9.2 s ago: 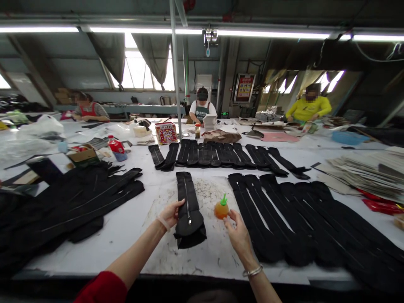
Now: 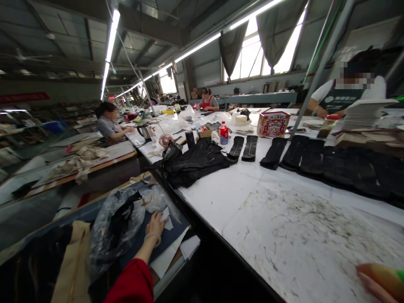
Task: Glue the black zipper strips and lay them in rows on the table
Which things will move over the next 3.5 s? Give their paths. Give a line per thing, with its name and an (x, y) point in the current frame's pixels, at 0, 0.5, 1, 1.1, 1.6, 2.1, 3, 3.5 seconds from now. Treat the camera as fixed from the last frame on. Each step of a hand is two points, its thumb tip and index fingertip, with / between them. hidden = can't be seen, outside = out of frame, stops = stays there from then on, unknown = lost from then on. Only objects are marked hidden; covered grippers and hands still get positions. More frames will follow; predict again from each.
glue bottle with green nozzle: hidden (372, 283) outside outside outside outside outside outside
white tissue: (166, 218) (186, 218) (271, 246) (284, 249) (301, 272) (309, 274) (322, 266) (286, 239)
left hand: (165, 220)/(165, 215) (186, 221)/(191, 219) (261, 245)/(267, 243) (267, 250)/(271, 245) (284, 261)/(283, 255) (291, 262)/(290, 265) (303, 257)/(299, 256) (272, 228)/(273, 229)

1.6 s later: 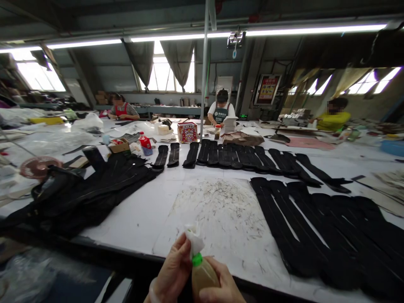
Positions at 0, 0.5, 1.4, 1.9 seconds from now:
glue bottle with green nozzle: (204, 279) (205, 278) (208, 269) (217, 269)
white tissue: (193, 240) (194, 238) (197, 227) (186, 222)
left hand: (191, 239)/(192, 235) (193, 237)/(195, 239) (198, 227)/(199, 228) (183, 218)/(187, 219)
right hand: (203, 298)/(195, 274) (202, 300)/(197, 278) (201, 283)/(206, 252) (211, 283)/(213, 257)

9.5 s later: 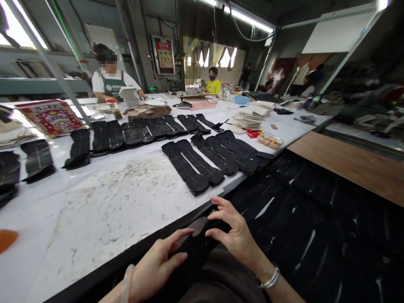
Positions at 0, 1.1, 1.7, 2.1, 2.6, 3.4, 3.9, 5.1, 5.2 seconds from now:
black zipper strip: (194, 248) (185, 250) (183, 246) (185, 242) (188, 239) (186, 238) (181, 239) (160, 238) (160, 238)
left hand: (187, 254)/(194, 232) (180, 251)/(181, 251) (179, 244)/(179, 247) (181, 240)/(182, 246) (186, 242)/(187, 248) (184, 243)/(187, 242) (184, 242)/(181, 246) (155, 239)/(157, 239) (155, 240)/(156, 241)
right hand: (206, 231)/(208, 222) (191, 237)/(194, 240) (189, 236)/(192, 240) (192, 234)/(191, 236) (192, 235)/(190, 233) (195, 231)/(191, 238) (188, 236)/(188, 236) (170, 236)/(171, 239) (169, 235)/(170, 239)

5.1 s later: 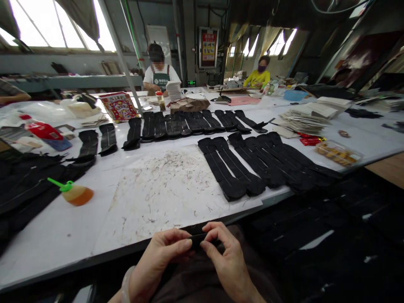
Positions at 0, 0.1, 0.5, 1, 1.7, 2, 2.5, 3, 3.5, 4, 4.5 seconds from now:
black zipper strip: (196, 241) (196, 241) (194, 241) (191, 241) (193, 196) (203, 224) (215, 245) (209, 250) (204, 246) (202, 242) (204, 241)
left hand: (193, 241)/(192, 239) (193, 242)/(191, 241) (190, 242)/(189, 246) (190, 245)/(189, 240) (159, 176)/(157, 171) (190, 216)/(190, 195) (204, 227)/(201, 228) (205, 239)/(203, 241) (202, 236)/(202, 238) (201, 236)/(203, 228) (199, 238)/(203, 233)
right hand: (206, 241)/(207, 246) (205, 240)/(206, 245) (203, 239)/(205, 244) (200, 237)/(200, 244) (199, 224)/(207, 233) (224, 250)/(227, 259) (239, 270)/(241, 281) (216, 248)/(211, 258) (211, 242)/(211, 259) (210, 237)/(208, 253) (214, 235)/(211, 248)

